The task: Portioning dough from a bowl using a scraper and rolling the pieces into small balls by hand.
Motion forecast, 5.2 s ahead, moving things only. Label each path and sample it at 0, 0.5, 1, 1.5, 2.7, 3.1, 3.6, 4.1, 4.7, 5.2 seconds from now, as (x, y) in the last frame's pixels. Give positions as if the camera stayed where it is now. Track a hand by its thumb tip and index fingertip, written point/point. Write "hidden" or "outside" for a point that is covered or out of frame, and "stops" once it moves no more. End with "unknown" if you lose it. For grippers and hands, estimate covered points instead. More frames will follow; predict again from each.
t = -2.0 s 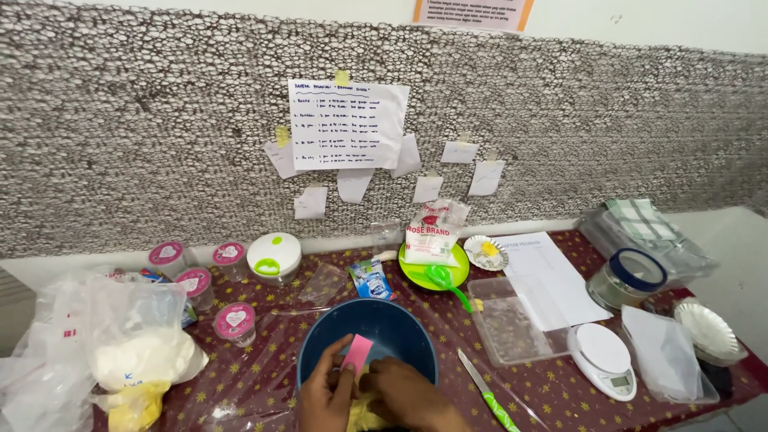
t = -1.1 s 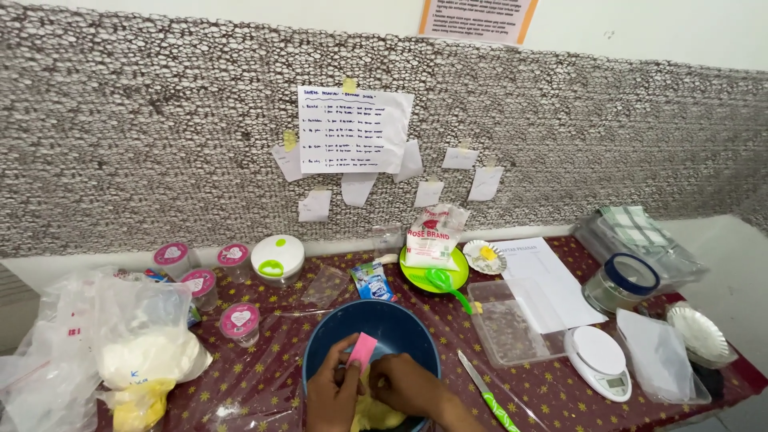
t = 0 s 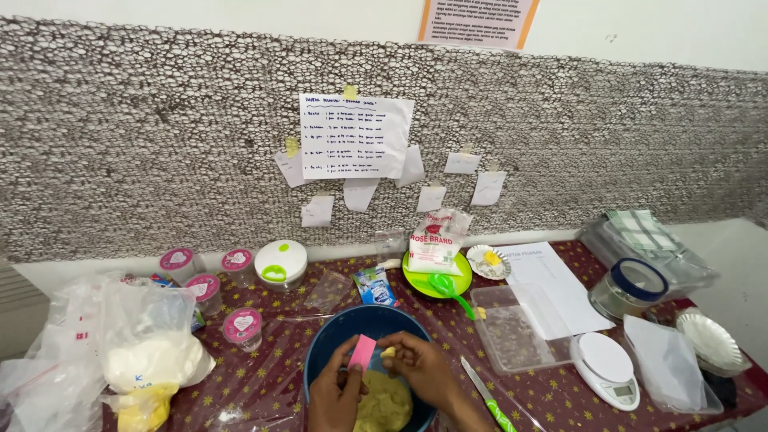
small pink plastic scraper: (361, 355) (360, 353) (363, 353) (365, 355) (379, 351) (376, 349) (380, 358) stops
small piece of yellow dough: (388, 353) (394, 346) (398, 341) (395, 344) (372, 367) (371, 366) (373, 365) (373, 369) (378, 369) (377, 363)
left hand: (357, 363)/(358, 336) (357, 365)/(359, 332) (351, 359)/(364, 341) (370, 370)/(362, 332) (369, 367)/(370, 346) (369, 366)/(369, 346) (371, 366)/(376, 352) (375, 374)/(377, 353) (376, 370)/(381, 355) (369, 367)/(375, 356)
right hand: (382, 360)/(377, 347) (395, 342)/(388, 342) (394, 343)/(386, 334) (391, 350)/(386, 341) (378, 366)/(372, 365) (368, 373)/(366, 356) (378, 364)/(370, 344) (373, 367)/(376, 350) (377, 363)/(382, 356) (369, 372)/(370, 347)

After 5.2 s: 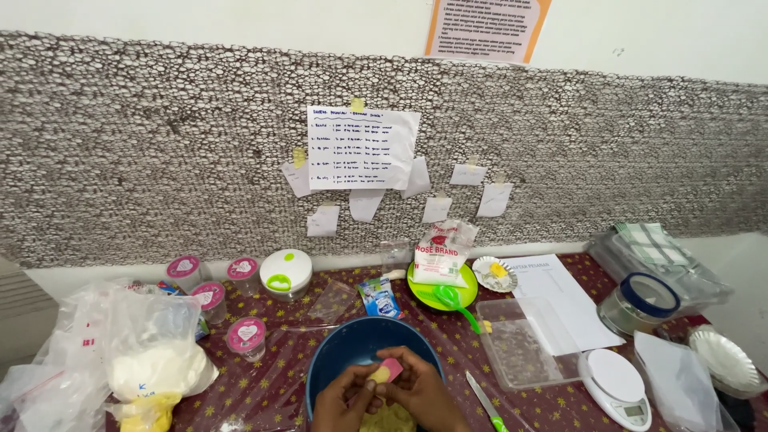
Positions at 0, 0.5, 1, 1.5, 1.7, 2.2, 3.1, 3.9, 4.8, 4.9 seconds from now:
right hand: (373, 385)/(374, 360) (373, 385)/(375, 366) (383, 374)/(377, 360) (380, 378)/(381, 370) (383, 372)/(382, 373) (386, 368)/(378, 366) (381, 377)/(374, 360) (390, 362)/(380, 365) (378, 372)/(375, 361) (373, 384)/(372, 351)

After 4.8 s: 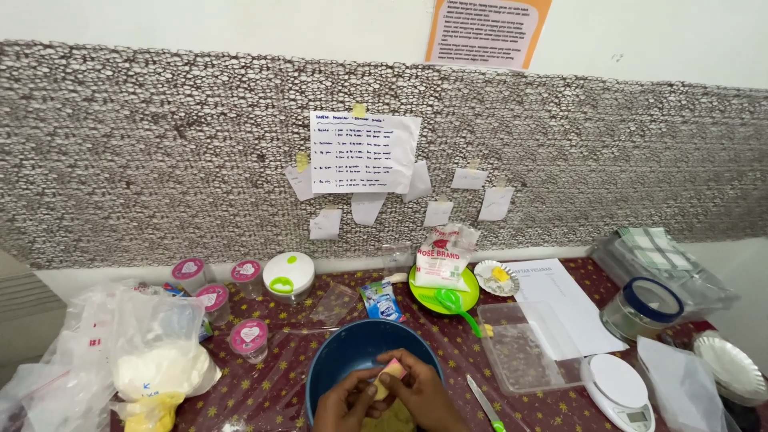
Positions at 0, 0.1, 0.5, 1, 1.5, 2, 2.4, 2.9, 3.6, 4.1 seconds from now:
left hand: (376, 383)/(384, 370) (372, 383)/(379, 367) (370, 381)/(381, 368) (380, 381)/(384, 380) (378, 384)/(382, 382) (377, 381)/(379, 390) (375, 377)/(373, 375) (376, 377)/(382, 375) (372, 381)/(371, 354) (367, 375)/(375, 359)
right hand: (379, 374)/(376, 363) (373, 386)/(373, 353) (374, 385)/(373, 352) (379, 376)/(373, 366) (385, 369)/(376, 372) (392, 359)/(378, 379) (393, 361)/(377, 367) (390, 359)/(382, 369) (387, 363)/(381, 367) (373, 385)/(375, 347)

